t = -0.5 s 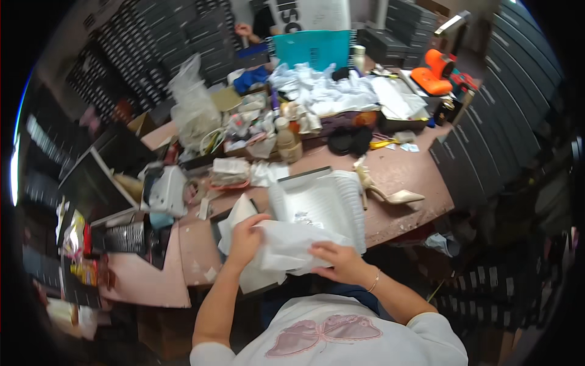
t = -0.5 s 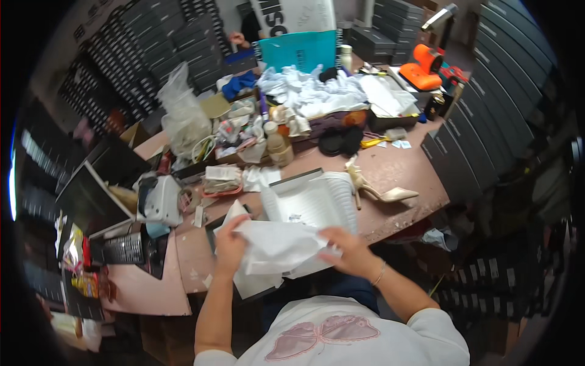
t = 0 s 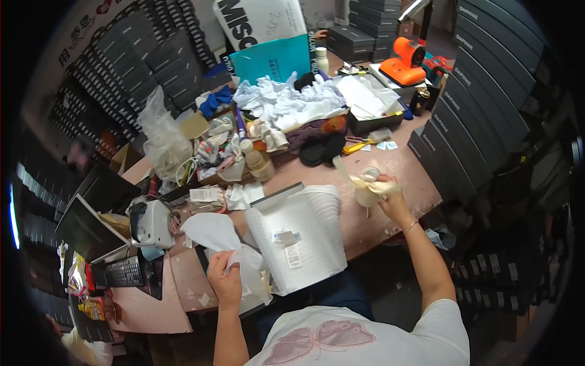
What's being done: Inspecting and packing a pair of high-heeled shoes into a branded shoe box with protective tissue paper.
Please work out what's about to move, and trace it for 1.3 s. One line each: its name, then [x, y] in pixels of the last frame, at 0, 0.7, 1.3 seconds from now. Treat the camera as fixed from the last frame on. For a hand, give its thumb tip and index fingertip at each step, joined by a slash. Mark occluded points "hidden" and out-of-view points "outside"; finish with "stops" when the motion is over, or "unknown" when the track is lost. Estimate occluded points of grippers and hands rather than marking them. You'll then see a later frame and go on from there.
white tissue shoe bag: [218, 238] [234, 241] [229, 261]
cream high-heeled shoe with bow: [368, 187] [372, 198] [299, 285]
left hand: [237, 262]/[233, 252] [241, 226]/[240, 214] [217, 250]/[213, 242]
right hand: [373, 199]/[369, 188] [384, 216]/[383, 208] [351, 264]/[332, 256]

